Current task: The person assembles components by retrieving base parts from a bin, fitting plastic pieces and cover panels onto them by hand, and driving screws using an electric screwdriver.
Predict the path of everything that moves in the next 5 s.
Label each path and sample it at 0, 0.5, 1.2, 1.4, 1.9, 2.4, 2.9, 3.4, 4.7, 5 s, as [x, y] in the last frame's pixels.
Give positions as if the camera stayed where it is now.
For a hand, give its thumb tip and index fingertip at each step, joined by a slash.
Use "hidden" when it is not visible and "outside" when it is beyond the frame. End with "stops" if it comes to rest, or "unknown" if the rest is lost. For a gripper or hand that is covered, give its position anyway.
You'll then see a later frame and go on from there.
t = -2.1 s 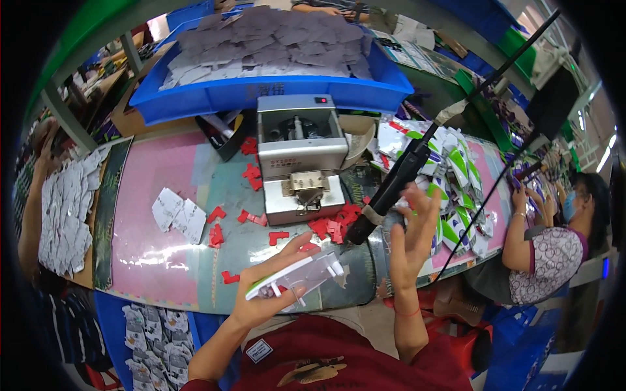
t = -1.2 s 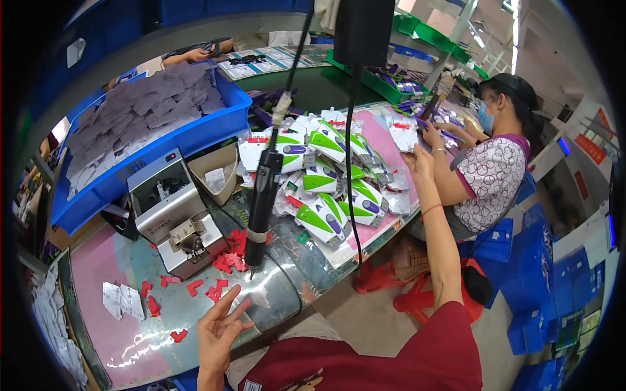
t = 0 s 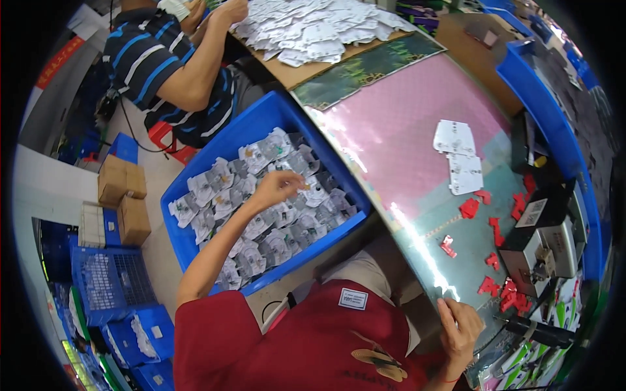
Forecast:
white and grey plastic base with wired circuit board: hidden [264, 215] [270, 212] [278, 228] [458, 243] [497, 282] [485, 284] [483, 288] [464, 263] [465, 267]
red L-shaped plastic piece: hidden hidden hidden hidden hidden hidden hidden hidden [491, 308] [488, 290]
left hand: [294, 189]/[299, 182] [250, 247]/[257, 244] [246, 233]/[248, 232] [264, 208]/[268, 206] [425, 272]/[442, 251] [469, 313]/[483, 288] [455, 313]/[464, 303] [463, 318]/[469, 300] [454, 290]/[457, 262] [455, 295]/[457, 277]
right hand: [447, 315]/[443, 303] [439, 310]/[432, 301] [433, 313]/[428, 303] [438, 316]/[434, 306] [484, 330]/[491, 318] [484, 317]/[503, 307] [455, 334]/[468, 329] [445, 342]/[457, 340] [484, 325]/[492, 321] [482, 318]/[492, 306]

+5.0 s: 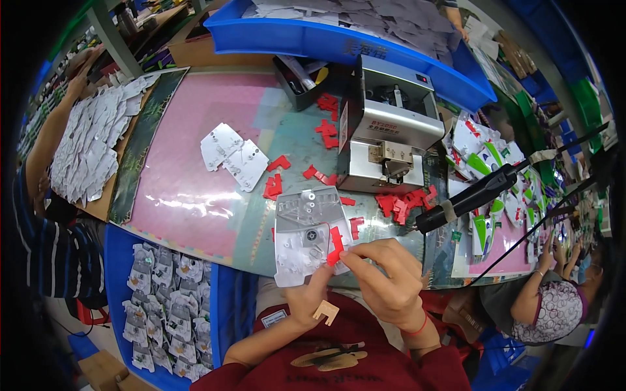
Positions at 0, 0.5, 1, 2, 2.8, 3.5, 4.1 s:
white and grey plastic base with wired circuit board: [311, 236] [315, 242] [311, 244] [303, 247] [269, 279] [291, 288] [311, 305]
red L-shaped plastic piece: [335, 245] [331, 247] [323, 251] [313, 260] [267, 291] [287, 300] [303, 314]
red L-shaped plastic piece: [313, 173] [313, 173] [313, 173] [313, 173] [305, 174] [303, 195] [293, 298]
left hand: [326, 264]/[315, 249] [331, 270]/[323, 257] [314, 266]/[305, 252] [303, 268]/[285, 243] [251, 289]/[255, 257] [275, 297]/[284, 269] [295, 308]/[312, 282]
right hand: [361, 267]/[351, 257] [348, 276]/[345, 258] [339, 281]/[326, 264] [342, 260]/[327, 236] [321, 188]/[311, 167] [314, 195]/[307, 189] [309, 291]/[305, 284]

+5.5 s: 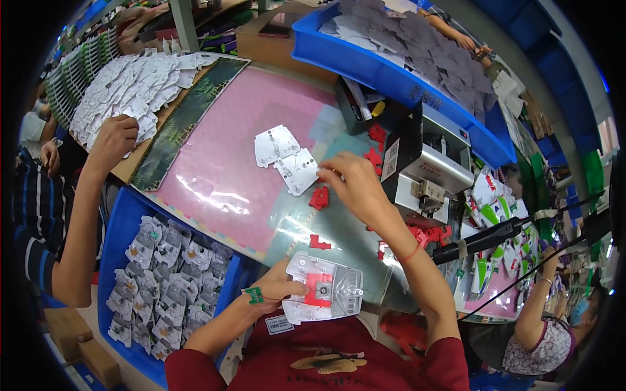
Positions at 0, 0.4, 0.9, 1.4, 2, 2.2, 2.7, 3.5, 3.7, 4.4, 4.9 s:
white and grey plastic base with wired circuit board: [323, 289] [322, 285] [342, 272] [360, 277] [376, 279] [381, 280] [382, 279] [373, 285] [373, 283] [363, 275] [364, 274]
red L-shaped plastic piece: [317, 301] [316, 296] [335, 283] [356, 288] [376, 289] [379, 291] [380, 293] hidden hidden hidden hidden
red L-shaped plastic piece: [318, 279] [316, 274] [338, 258] [365, 264] [380, 264] [383, 265] [383, 265] [375, 271] [377, 271] hidden hidden
white plastic cover panel: [298, 171] [315, 165] [380, 230] [391, 277] [400, 276] [406, 278] [407, 279] [394, 284] [392, 280] [383, 274] [379, 274]
left hand: [305, 294]/[321, 271] [305, 289]/[318, 269] [325, 275]/[336, 253] [355, 279]/[364, 260] [370, 279]/[378, 255] [372, 281]/[383, 256] [376, 281]/[385, 258] [366, 288]/[374, 260] [369, 289]/[377, 259] [370, 283]/[369, 260] [371, 281]/[368, 256]
right hand: [321, 176]/[324, 169] [328, 165]/[333, 168] [398, 224]/[397, 216] [411, 268]/[412, 264] [417, 277]/[419, 264] [422, 279]/[423, 269] [421, 281]/[424, 273] [392, 318]/[398, 263] [380, 313]/[394, 257] [377, 298]/[394, 254] [452, 240]/[469, 231]

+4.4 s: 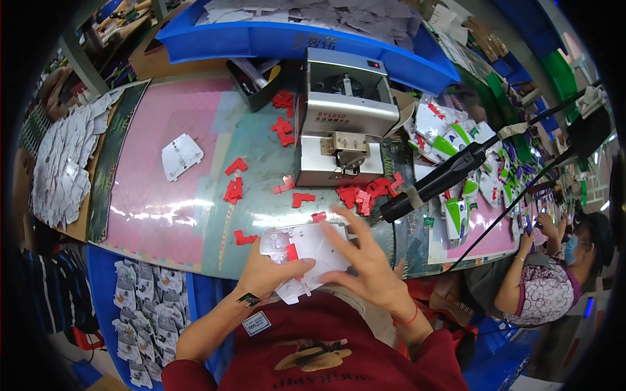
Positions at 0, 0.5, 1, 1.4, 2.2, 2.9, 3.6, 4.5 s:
white and grey plastic base with wired circuit board: [301, 258] [304, 256] [301, 235] [295, 226] [303, 234] [316, 240] [326, 249] [311, 232]
white plastic cover panel: [323, 251] [324, 251] [318, 228] [311, 219] [321, 225] [333, 234] [343, 253] [326, 224]
black electric screwdriver: [435, 182] [435, 178] [475, 145] [446, 122] [453, 198] [446, 115] [444, 183] [444, 113]
left hand: [310, 266]/[305, 239] [313, 262]/[306, 234] [310, 242]/[303, 217] [303, 233]/[298, 211] [314, 238]/[310, 214] [322, 249]/[321, 221] [336, 255]/[338, 232] [321, 240]/[317, 215]
right hand: [323, 281]/[319, 229] [401, 189]/[423, 172] [388, 149]/[389, 127] [352, 147]/[361, 143] [351, 245]/[356, 221] [353, 143]/[361, 140] [352, 225]/[358, 210] [351, 144]/[360, 145]

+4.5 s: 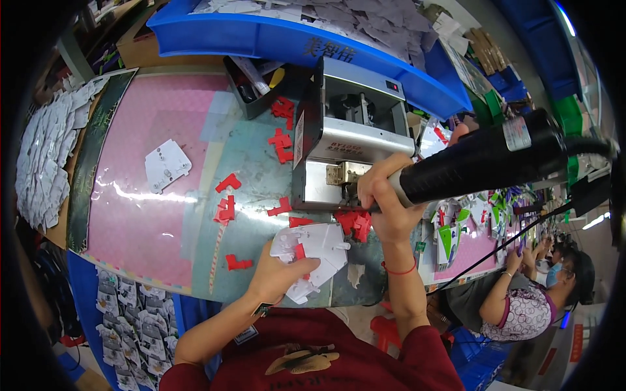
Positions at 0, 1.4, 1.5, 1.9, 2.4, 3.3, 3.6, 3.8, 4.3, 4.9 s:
white and grey plastic base with wired circuit board: [308, 258] [303, 264] [304, 267] [326, 289] [354, 324] [504, 217] hidden hidden hidden hidden
white and grey plastic base with wired circuit board: hidden hidden hidden hidden hidden hidden hidden hidden [155, 319] [164, 341]
white plastic cover panel: [324, 250] [322, 256] [324, 259] [339, 290] hidden hidden hidden hidden hidden hidden
black electric screwdriver: [469, 164] [449, 229] [440, 223] [434, 212] stops
left hand: [319, 267]/[314, 239] [311, 271]/[306, 233] [314, 281]/[311, 240] [326, 302]/[342, 263] [341, 334]/[375, 305] [283, 308]/[289, 273] [141, 285]/[148, 253] [93, 306]/[91, 289] [167, 334]/[169, 328] [148, 334]/[149, 327]
right hand: [367, 181]/[376, 183] [429, 236]/[415, 224] [433, 229]/[408, 222] [435, 237]/[462, 219] [390, 303]/[386, 294] [489, 223]/[498, 217] [492, 287]/[504, 287] [416, 292]/[415, 294] [326, 315]/[309, 321] [320, 320]/[304, 327]

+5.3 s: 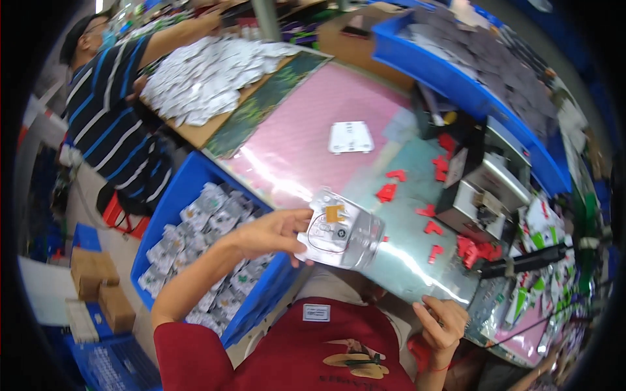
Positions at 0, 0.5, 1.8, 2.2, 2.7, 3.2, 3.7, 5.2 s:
white and grey plastic base with wired circuit board: [340, 233] [434, 243] [427, 261] [415, 267] [424, 270] [413, 249] [393, 219] [405, 249]
left hand: [307, 252]/[324, 227] [422, 284]/[430, 259] [418, 297]/[422, 278] [409, 301]/[414, 269] [410, 305]/[419, 274] [408, 281]/[414, 258] [390, 247]/[395, 225] [407, 278]/[408, 260]
right hand: [424, 312]/[418, 306] [455, 288]/[461, 276] [401, 328]/[410, 317] [458, 313]/[469, 299] [450, 281]/[451, 259] [453, 273]/[450, 243] [438, 256]/[435, 245] [424, 286]/[430, 269]

